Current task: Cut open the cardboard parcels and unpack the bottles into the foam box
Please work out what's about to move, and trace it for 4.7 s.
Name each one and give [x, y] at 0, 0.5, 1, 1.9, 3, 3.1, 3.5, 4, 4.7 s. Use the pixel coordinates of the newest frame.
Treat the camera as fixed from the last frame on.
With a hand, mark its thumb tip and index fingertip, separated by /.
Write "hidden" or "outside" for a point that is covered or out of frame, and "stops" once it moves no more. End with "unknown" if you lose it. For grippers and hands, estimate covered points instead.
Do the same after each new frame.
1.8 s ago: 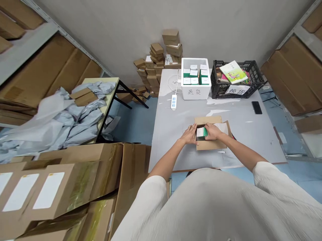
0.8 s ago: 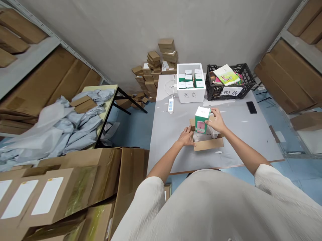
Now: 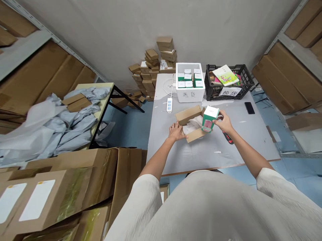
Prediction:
open brown cardboard parcel: [192, 125] [194, 112] stops
green and white product box: [210, 118] [207, 126] [202, 134] [205, 135] stops
left hand: [187, 138]/[183, 130] [184, 121]/[180, 113] [194, 135]/[195, 127] [205, 141]/[203, 131] [205, 137]/[205, 132] [206, 140]/[205, 133] [205, 144]/[205, 132] [204, 142]/[201, 134] [204, 141]/[201, 130]
right hand: [212, 121]/[213, 112] [210, 130]/[210, 121] [204, 139]/[204, 130] [207, 140]/[206, 132] [210, 136]/[209, 138] [210, 139]/[207, 135] [211, 142]/[205, 131] [208, 137]/[209, 133] [207, 134]/[207, 133]

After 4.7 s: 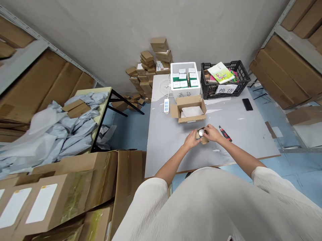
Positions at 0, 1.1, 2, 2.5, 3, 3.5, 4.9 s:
light green bottle: [201, 133] [202, 133] [205, 117] [202, 115] [200, 114] [202, 117] [201, 112]
left hand: [201, 140]/[198, 129] [202, 140]/[200, 130] [199, 140]/[197, 126] [201, 123]/[198, 115] [201, 117]/[202, 119] [205, 123]/[198, 117] [198, 117]/[199, 115]
right hand: [204, 133]/[204, 132] [202, 137]/[202, 133] [209, 109]/[212, 110] [206, 102]/[207, 105] [205, 106]/[201, 109] [201, 113]/[202, 111] [207, 106]/[204, 108]

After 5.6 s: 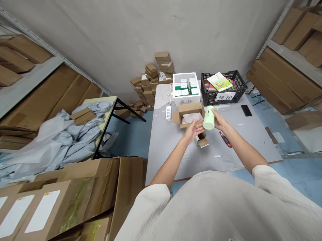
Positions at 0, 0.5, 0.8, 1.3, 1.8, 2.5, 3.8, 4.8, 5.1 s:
light green bottle: [209, 118] [208, 119] [203, 119] [200, 124] [203, 126] [204, 125] [201, 136] hidden hidden
left hand: [194, 118]/[201, 119] [201, 122]/[201, 121] [205, 129]/[201, 119] [203, 129]/[200, 120] [206, 135]/[204, 126] [200, 138]/[199, 135] [196, 141]/[196, 136] [194, 142]/[196, 134] [196, 137]/[195, 130]
right hand: [211, 108]/[208, 114] [210, 110]/[210, 114] [203, 122]/[205, 115] [208, 125]/[203, 117] [205, 132]/[200, 118] [205, 125]/[207, 115] [199, 140]/[203, 133] [206, 141]/[201, 135] [203, 138]/[202, 133]

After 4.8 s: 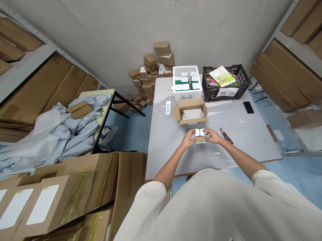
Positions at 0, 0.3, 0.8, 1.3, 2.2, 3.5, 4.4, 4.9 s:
green and white product box: [200, 135] [200, 134] [200, 133] [200, 134] [200, 133] [192, 84] [177, 70] [177, 70]
left hand: [194, 139]/[196, 131] [197, 133]/[195, 126] [196, 134]/[198, 129] [197, 134]/[198, 127] [197, 139]/[199, 134] [187, 120]/[190, 117] stops
right hand: [206, 138]/[202, 132] [203, 134]/[202, 130] [204, 133]/[202, 128] [204, 133]/[201, 128] [202, 138]/[200, 132] [196, 84]/[197, 76] [177, 71]/[178, 67] [174, 72]/[175, 65]

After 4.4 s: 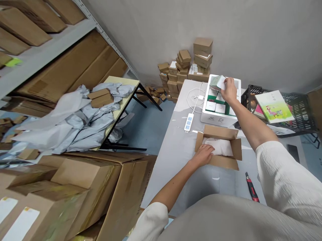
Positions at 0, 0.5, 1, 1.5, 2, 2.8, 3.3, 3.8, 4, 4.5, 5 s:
open brown cardboard parcel: [219, 147] [219, 147] [218, 147] [218, 146] [217, 142] [217, 139] [225, 143] [251, 150] [274, 159] outside outside
left hand: [212, 154]/[215, 151] [212, 154]/[216, 151] [212, 151]/[215, 149] [212, 152]/[216, 150] [208, 158]/[213, 154] [205, 157]/[203, 145] [216, 163]/[214, 148] [247, 172]/[239, 153] [276, 185]/[269, 163] outside unknown
right hand: [219, 87]/[222, 82] [216, 88]/[220, 80] [212, 98]/[215, 95] [217, 106]/[217, 100] [232, 133]/[231, 124] [240, 152]/[235, 150] [258, 162]/[252, 163] [299, 191]/[291, 188] outside outside outside

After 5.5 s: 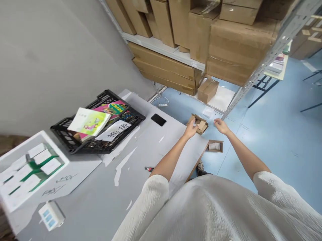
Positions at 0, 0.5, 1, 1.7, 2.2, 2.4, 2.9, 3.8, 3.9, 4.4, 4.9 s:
left hand: [198, 125]/[196, 118] [167, 142]/[162, 136] [128, 200]/[122, 191] [132, 191]/[135, 183] [149, 158]/[152, 153] [149, 155]/[152, 151] [150, 155]/[153, 151] [151, 154]/[153, 149] [150, 155]/[153, 150] [153, 153]/[155, 148] [149, 157]/[151, 152]
right hand: [214, 122]/[213, 122] [179, 133]/[178, 131] [144, 173]/[143, 169] [161, 148]/[160, 145] [163, 125]/[163, 122] [160, 124]/[161, 118] [160, 123]/[161, 118] [167, 126]/[168, 123] [168, 127]/[166, 125] [165, 125]/[161, 121] [165, 132]/[161, 131]

